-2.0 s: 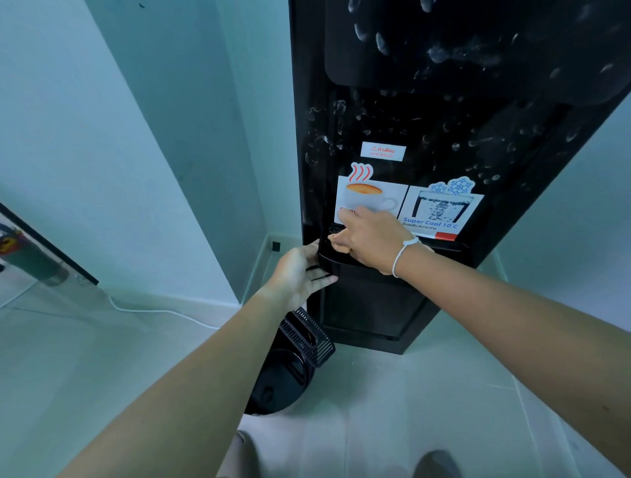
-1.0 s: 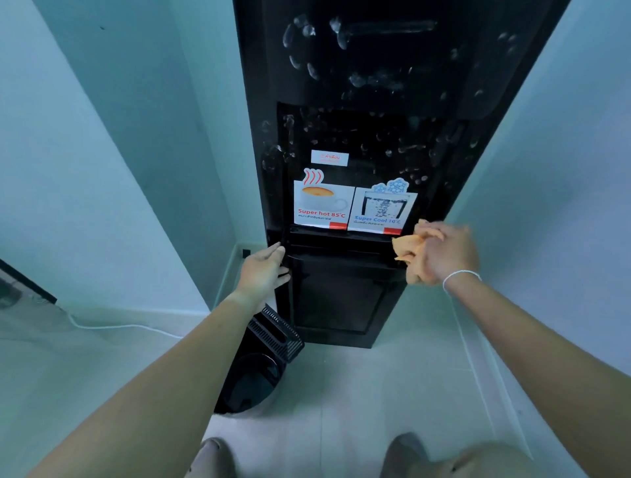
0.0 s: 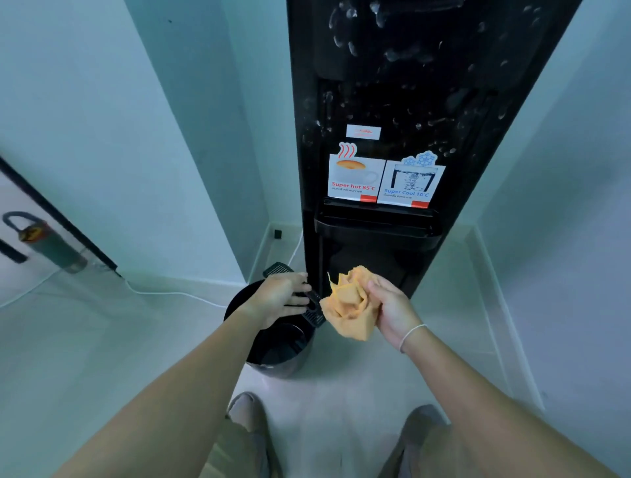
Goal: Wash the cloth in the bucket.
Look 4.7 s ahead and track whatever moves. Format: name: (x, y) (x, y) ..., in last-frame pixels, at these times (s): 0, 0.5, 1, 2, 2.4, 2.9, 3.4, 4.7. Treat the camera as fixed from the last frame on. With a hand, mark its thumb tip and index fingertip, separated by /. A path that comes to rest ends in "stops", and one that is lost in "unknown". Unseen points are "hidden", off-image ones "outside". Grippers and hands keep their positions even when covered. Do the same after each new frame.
orange cloth: (350, 304) (323, 320) (318, 342) (284, 358) (285, 350) stops
black slotted drip tray grid: (298, 292) (298, 292) (298, 292) (298, 292) (298, 292) (295, 293) (296, 291) (340, 239)
left hand: (306, 277)/(309, 276) (309, 320)/(315, 296) (282, 347)/(278, 346) (251, 343)/(255, 335) (270, 322)/(271, 317) (282, 295)/(279, 289) (275, 296)/(271, 291) (303, 230)/(297, 231)
right hand: (366, 280)/(354, 274) (327, 289)/(321, 291) (327, 327)/(332, 330) (299, 343)/(291, 338) (316, 323)/(313, 325) (321, 312)/(329, 317) (320, 318)/(322, 318) (400, 241)/(399, 247)

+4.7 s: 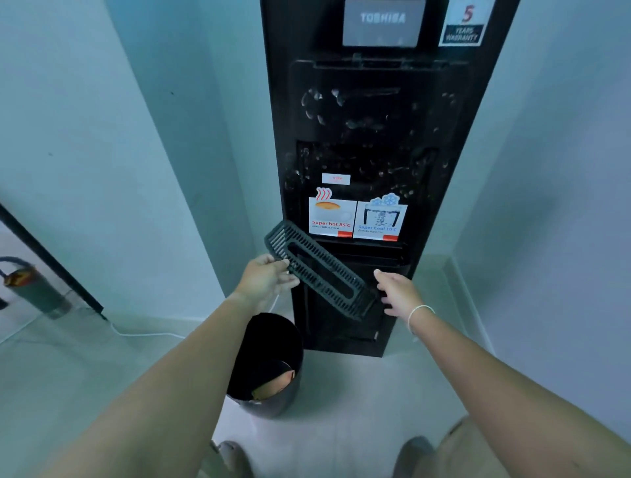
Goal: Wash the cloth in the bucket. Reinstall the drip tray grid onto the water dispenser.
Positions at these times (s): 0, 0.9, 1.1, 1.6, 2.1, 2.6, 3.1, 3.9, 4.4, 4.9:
black slotted drip tray grid: (320, 270) (349, 253) (349, 253) (351, 254) (350, 254) (350, 257) (352, 255) (376, 253) stops
left hand: (287, 264)/(282, 264) (302, 254)/(294, 246) (302, 251)/(298, 246) (307, 254)/(299, 247) (310, 242)/(304, 249) (309, 246)/(304, 251) (304, 249)/(301, 251) (241, 315)/(239, 316) (238, 352)/(241, 347) (236, 347)/(236, 334)
right hand: (374, 270)/(374, 276) (408, 256)/(408, 246) (409, 256)/(407, 246) (406, 257)/(410, 251) (398, 246)/(398, 254) (396, 249)/(398, 258) (405, 253)/(412, 259) (281, 320)/(282, 318) (277, 364)/(274, 362) (280, 379)/(282, 378)

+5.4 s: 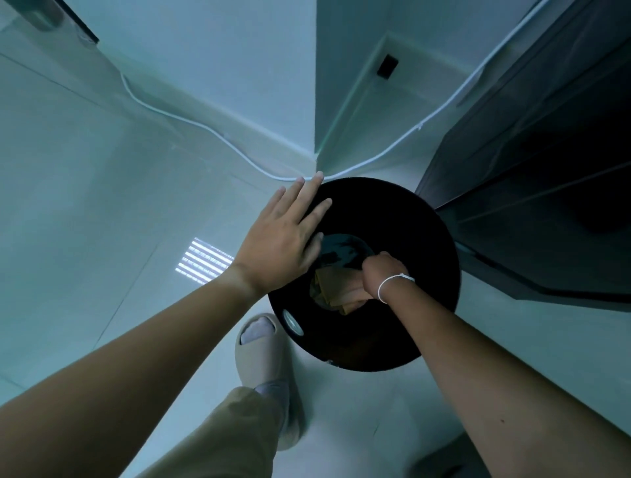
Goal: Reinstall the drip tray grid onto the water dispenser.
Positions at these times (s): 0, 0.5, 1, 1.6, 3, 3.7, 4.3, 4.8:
orange cloth: (341, 288) (374, 281) (402, 274) (399, 272) (393, 276) (390, 268) (388, 285) (401, 285)
left hand: (317, 234)/(321, 202) (359, 304)/(343, 215) (367, 266)/(381, 260) (384, 241)/(418, 235) (368, 276)/(363, 271) (373, 278)/(368, 276) (388, 323)/(365, 317) (360, 272)/(367, 253)
right hand: (370, 274)/(368, 271) (405, 276)/(399, 289) (502, 243)/(480, 237) (389, 294)/(408, 236) (414, 288)/(389, 262) (414, 295)/(381, 247) (420, 330)/(423, 286) (404, 298)/(434, 312)

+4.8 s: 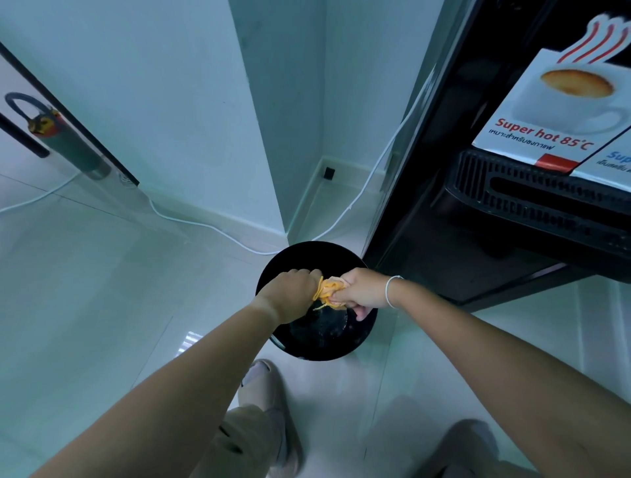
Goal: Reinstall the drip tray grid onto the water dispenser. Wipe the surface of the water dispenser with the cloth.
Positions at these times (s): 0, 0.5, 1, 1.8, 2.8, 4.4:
orange cloth: (330, 293) (323, 275) (328, 288) (323, 273) (326, 256) (574, 195)
left hand: (309, 291)/(313, 281) (317, 280)/(313, 287) (320, 288)/(312, 292) (321, 278)/(312, 282) (323, 200)/(315, 229) (409, 136)/(392, 190)
right hand: (331, 298)/(343, 300) (334, 294)/(333, 261) (324, 289)/(347, 290) (325, 275)/(337, 284) (360, 265)/(371, 216) outside

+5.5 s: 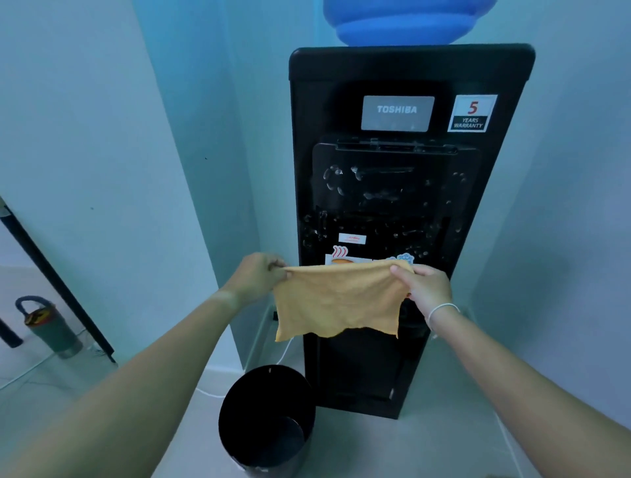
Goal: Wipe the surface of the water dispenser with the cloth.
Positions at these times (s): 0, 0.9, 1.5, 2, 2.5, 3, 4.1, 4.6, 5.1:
orange cloth: (340, 298) (369, 243) (328, 240) (334, 234) (358, 236) (409, 239) (385, 272) (370, 261) (350, 250)
left hand: (288, 272)/(291, 275) (326, 223)/(324, 209) (310, 249)/(306, 222) (309, 247)/(310, 215) (337, 245)/(341, 215) (388, 253)/(391, 222) (370, 284)/(363, 259) (352, 276)/(340, 248) (326, 264)/(318, 242)
right hand: (391, 267)/(392, 277) (383, 247)/(402, 229) (331, 258)/(333, 237) (347, 246)/(349, 221) (377, 256)/(387, 236) (431, 255)/(447, 234) (405, 294)/(414, 284) (384, 274)/(397, 261) (365, 263)/(379, 249)

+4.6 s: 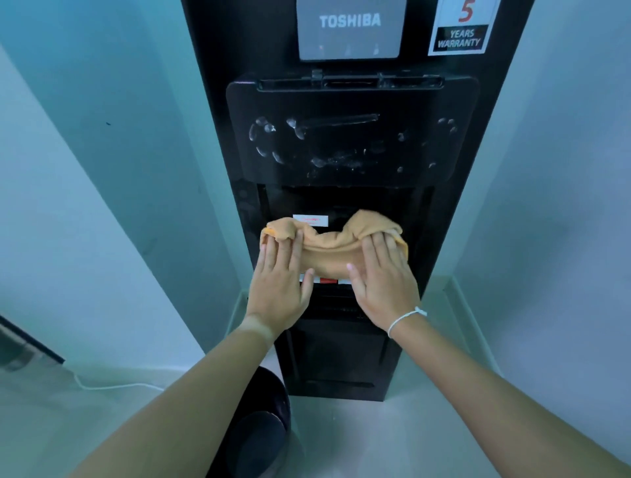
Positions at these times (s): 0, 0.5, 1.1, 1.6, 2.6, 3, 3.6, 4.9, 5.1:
orange cloth: (333, 248) (307, 236) (319, 264) (327, 218) (379, 223) (355, 175) (326, 159) (375, 91) (380, 98)
left hand: (311, 269)/(296, 233) (278, 256)/(267, 228) (284, 283)/(277, 256) (297, 230)/(282, 194) (342, 255)/(318, 211) (310, 197)/(281, 141) (303, 175)/(282, 121) (353, 80)/(343, 69) (354, 87)/(344, 64)
right hand: (351, 265)/(368, 244) (326, 253)/(344, 231) (346, 280)/(361, 263) (355, 234)/(377, 216) (407, 249)/(437, 215) (396, 187)/(424, 153) (347, 183)/(373, 153) (430, 56)/(429, 60) (440, 74)/(438, 82)

